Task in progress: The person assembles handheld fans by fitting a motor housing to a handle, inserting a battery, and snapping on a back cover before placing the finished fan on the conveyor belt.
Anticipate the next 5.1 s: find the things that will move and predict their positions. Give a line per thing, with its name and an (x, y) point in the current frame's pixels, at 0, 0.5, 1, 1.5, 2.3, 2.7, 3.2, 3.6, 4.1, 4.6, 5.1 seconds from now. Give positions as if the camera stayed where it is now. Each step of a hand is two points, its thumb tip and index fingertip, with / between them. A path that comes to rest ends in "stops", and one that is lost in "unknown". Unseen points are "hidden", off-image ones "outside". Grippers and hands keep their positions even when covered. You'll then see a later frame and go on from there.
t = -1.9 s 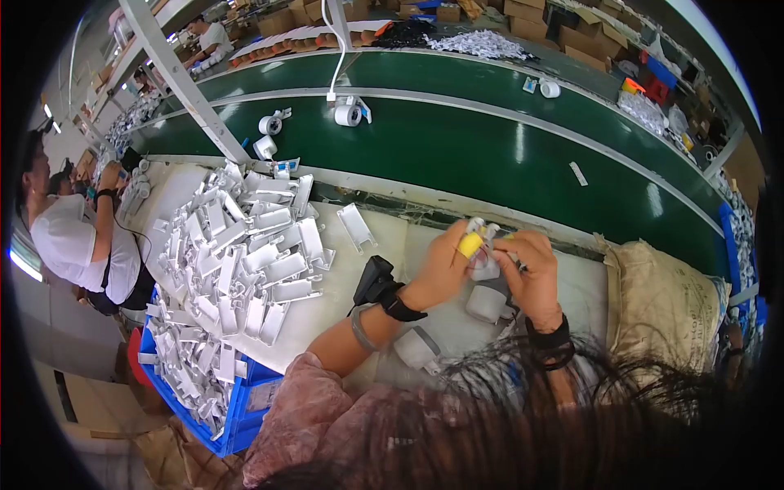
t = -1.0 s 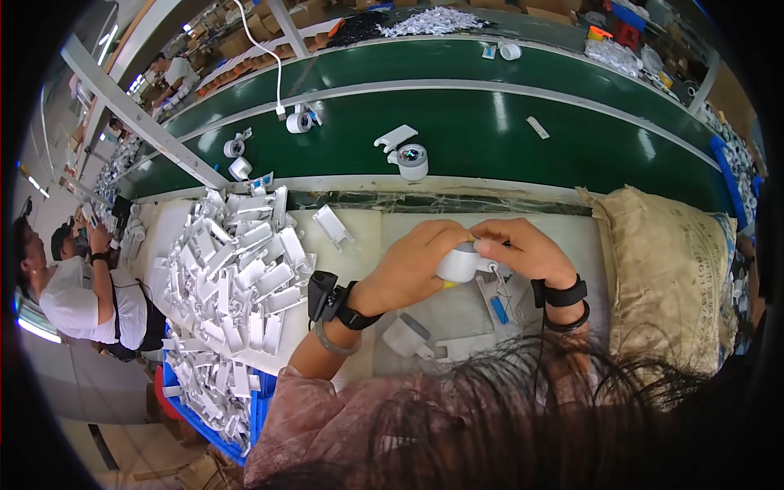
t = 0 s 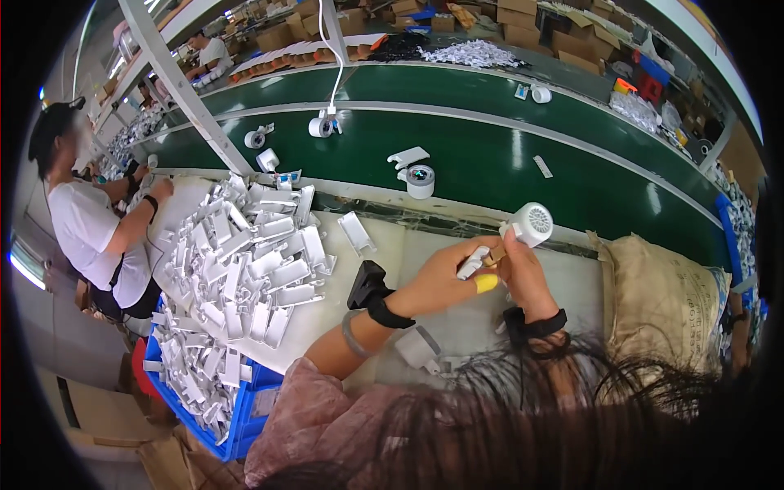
white fan housing with wired handle: (514, 235) (460, 267) (464, 255) (473, 262) (468, 253) (469, 253) (471, 253) (472, 255) (468, 254) (465, 256) (391, 151)
left hand: (494, 281)/(496, 255) (470, 264)/(480, 248) (461, 244)/(469, 239) (461, 255)/(467, 228) (467, 259)/(474, 233) (467, 261)/(475, 233) (471, 263)/(476, 236) (469, 267)/(476, 235) (477, 264)/(481, 236) (470, 258)/(478, 242) (455, 230)/(452, 198)
right hand: (505, 233)/(486, 238) (466, 286)/(457, 278) (493, 262)/(491, 267) (478, 277)/(484, 267) (487, 258)/(490, 247) (489, 259)/(490, 250) (489, 261)/(490, 253) (489, 263)/(489, 255) (488, 260)/(492, 252) (489, 260)/(490, 253) (528, 257)/(522, 248)

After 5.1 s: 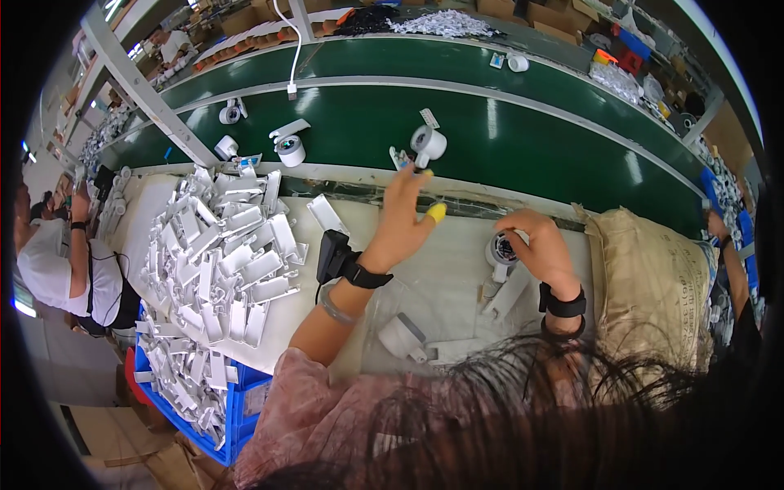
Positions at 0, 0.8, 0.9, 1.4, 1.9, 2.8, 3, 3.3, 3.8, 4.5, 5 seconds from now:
white fan housing with wired handle: (505, 263) (478, 276) (464, 263) (457, 271) (446, 243) (483, 249) (483, 251) (483, 252) (486, 250) (478, 253) (431, 139)
left hand: (432, 207)/(426, 173) (477, 259)/(480, 228) (477, 261)/(477, 214) (461, 261)/(468, 249) (464, 250)/(469, 236) (467, 262)/(477, 235) (469, 264)/(478, 237) (471, 266)/(479, 240) (475, 263)/(482, 235) (470, 252)/(480, 238) (399, 184)/(398, 168)
right hand: (511, 233)/(504, 224) (504, 251)/(504, 246) (497, 237)/(496, 236) (488, 273)/(486, 264) (485, 260)/(487, 254) (483, 261)/(485, 255) (484, 261)/(485, 257) (484, 261)/(487, 256) (487, 260)/(490, 255) (483, 260)/(487, 254) (443, 326)/(445, 303)

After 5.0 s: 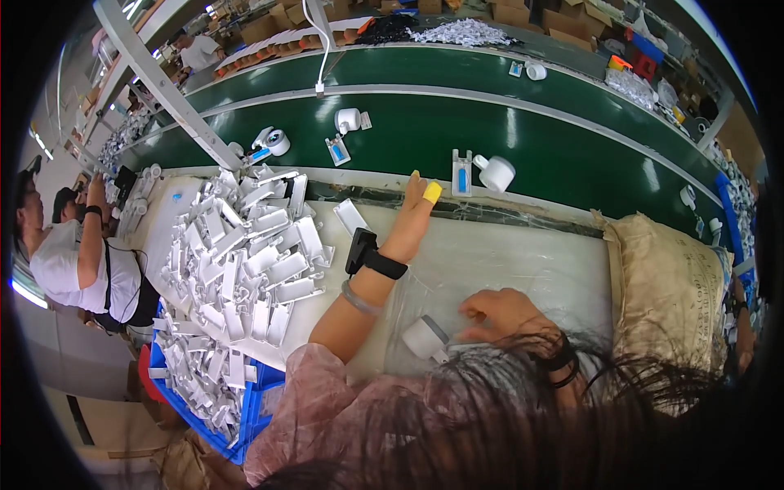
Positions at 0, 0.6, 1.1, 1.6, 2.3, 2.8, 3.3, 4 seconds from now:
white fan housing with wired handle: (432, 343) (491, 262) (493, 261) (510, 269) (497, 264) (487, 243) (493, 247) (502, 251)
left hand: (427, 190)/(426, 174) (448, 214)/(453, 197) (461, 234)/(464, 207) (500, 274)/(496, 230) (492, 256)/(494, 241) (489, 250)/(493, 235) (495, 251)/(499, 233) (499, 266)/(503, 243)
right hand: (468, 328)/(470, 306) (495, 270)/(501, 251) (495, 279)/(483, 269) (516, 254)/(519, 257) (519, 267)/(511, 269) (513, 257)/(520, 257) (517, 258)/(520, 251) (514, 263)/(516, 259)

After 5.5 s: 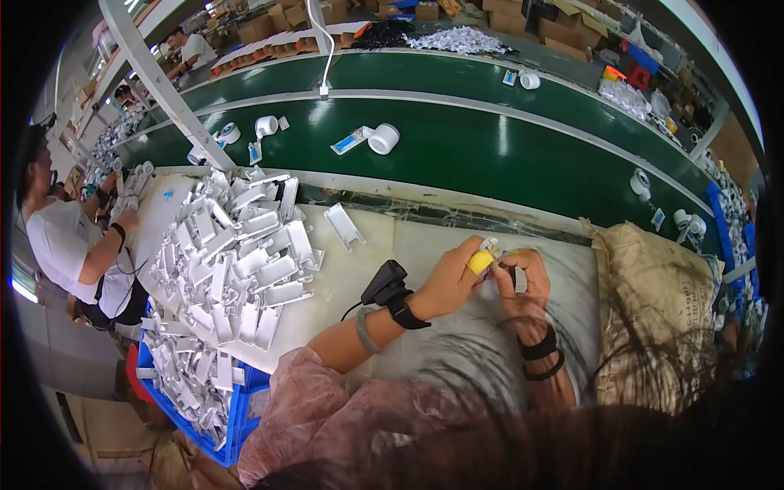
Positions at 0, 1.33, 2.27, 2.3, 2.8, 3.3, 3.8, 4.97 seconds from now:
white fan housing with wired handle: (489, 263) (505, 259) (506, 273) (506, 273) (485, 284) (476, 277) (461, 246) hidden
left hand: (483, 259)/(486, 251) (477, 245)/(487, 250) (490, 264)/(498, 284) (491, 265)/(498, 285) (490, 252)/(505, 273) (485, 257)/(487, 245) (461, 238)/(460, 215) (445, 225)/(444, 202)
right hand: (498, 270)/(504, 261) (543, 261)/(534, 224) (518, 258)/(522, 243) (517, 259)/(520, 244) (499, 264)/(510, 243) (515, 256)/(508, 242) (496, 266)/(477, 256) (353, 224)/(345, 224)

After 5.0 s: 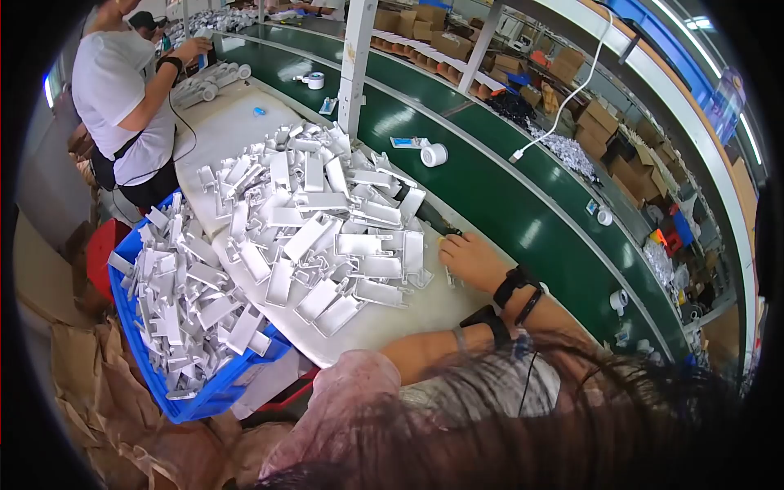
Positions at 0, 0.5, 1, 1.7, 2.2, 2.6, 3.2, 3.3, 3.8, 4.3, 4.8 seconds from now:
white fan housing with wired handle: hidden hidden (536, 299) (545, 299) (564, 307) (567, 307) (577, 312) (579, 316) (579, 310) (575, 316) (565, 308)
white plastic handle cover: (452, 269) (455, 253) (551, 318) (532, 326) (544, 333) (546, 334) (552, 341) (554, 344) (559, 340) (555, 343) (550, 336)
left hand: (520, 299)/(526, 282) (502, 290)/(507, 279) (529, 285)/(527, 275) (535, 290)/(526, 277) (551, 311)/(548, 283) (555, 311)/(555, 286) (553, 321)/(562, 290) (554, 324)/(563, 293) (556, 303)/(562, 300) (557, 318)/(562, 297) (552, 308)/(559, 289)
right hand: (453, 261)/(447, 257) (481, 263)/(475, 256) (545, 329)/(547, 325) (516, 335)/(534, 323) (521, 337)/(542, 321) (541, 334)/(533, 325) (544, 341)/(532, 330) (546, 342)/(534, 331) (556, 340)/(539, 331) (546, 341)/(533, 332) (526, 344)/(532, 335)

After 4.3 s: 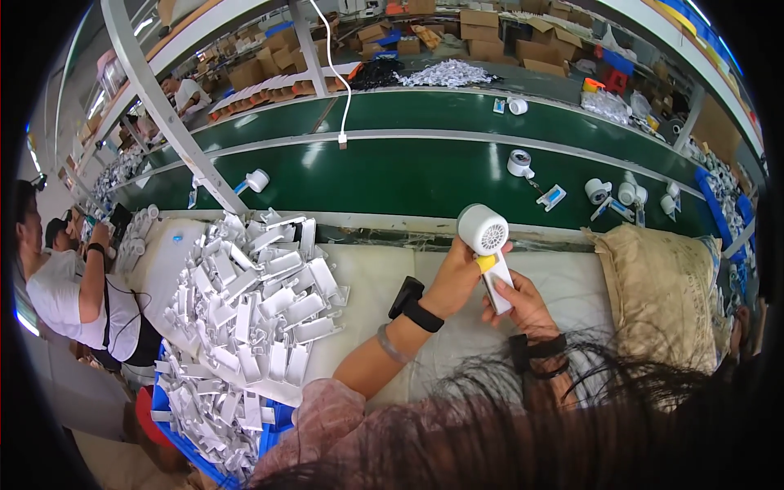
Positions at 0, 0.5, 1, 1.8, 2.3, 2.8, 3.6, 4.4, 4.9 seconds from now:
white fan housing with wired handle: (489, 250) (494, 245) (491, 243) (476, 236) (460, 213) (370, 166) (344, 175) stops
white plastic handle cover: (499, 283) (506, 278) (504, 274) (497, 265) (471, 246) (424, 224) (339, 187) stops
white fan housing with wired handle: (530, 174) (530, 174) (530, 174) (530, 174) (530, 174) (530, 174) (447, 180) (496, 289) (484, 267)
left hand: (493, 253)/(489, 226) (476, 249)/(479, 221) (469, 244)/(470, 219) (454, 238)/(454, 209) (447, 211)/(450, 199) (366, 173)/(351, 163) (462, 217)/(449, 189) (477, 283)/(475, 268) (473, 255)/(478, 255)
right hand: (497, 281)/(485, 277) (472, 299)/(480, 283) (466, 296)/(482, 284) (474, 295)/(468, 288) (474, 285)/(467, 290) (473, 292)/(469, 294) (475, 187)/(477, 183) (497, 290)/(492, 289) (501, 263)/(506, 259)

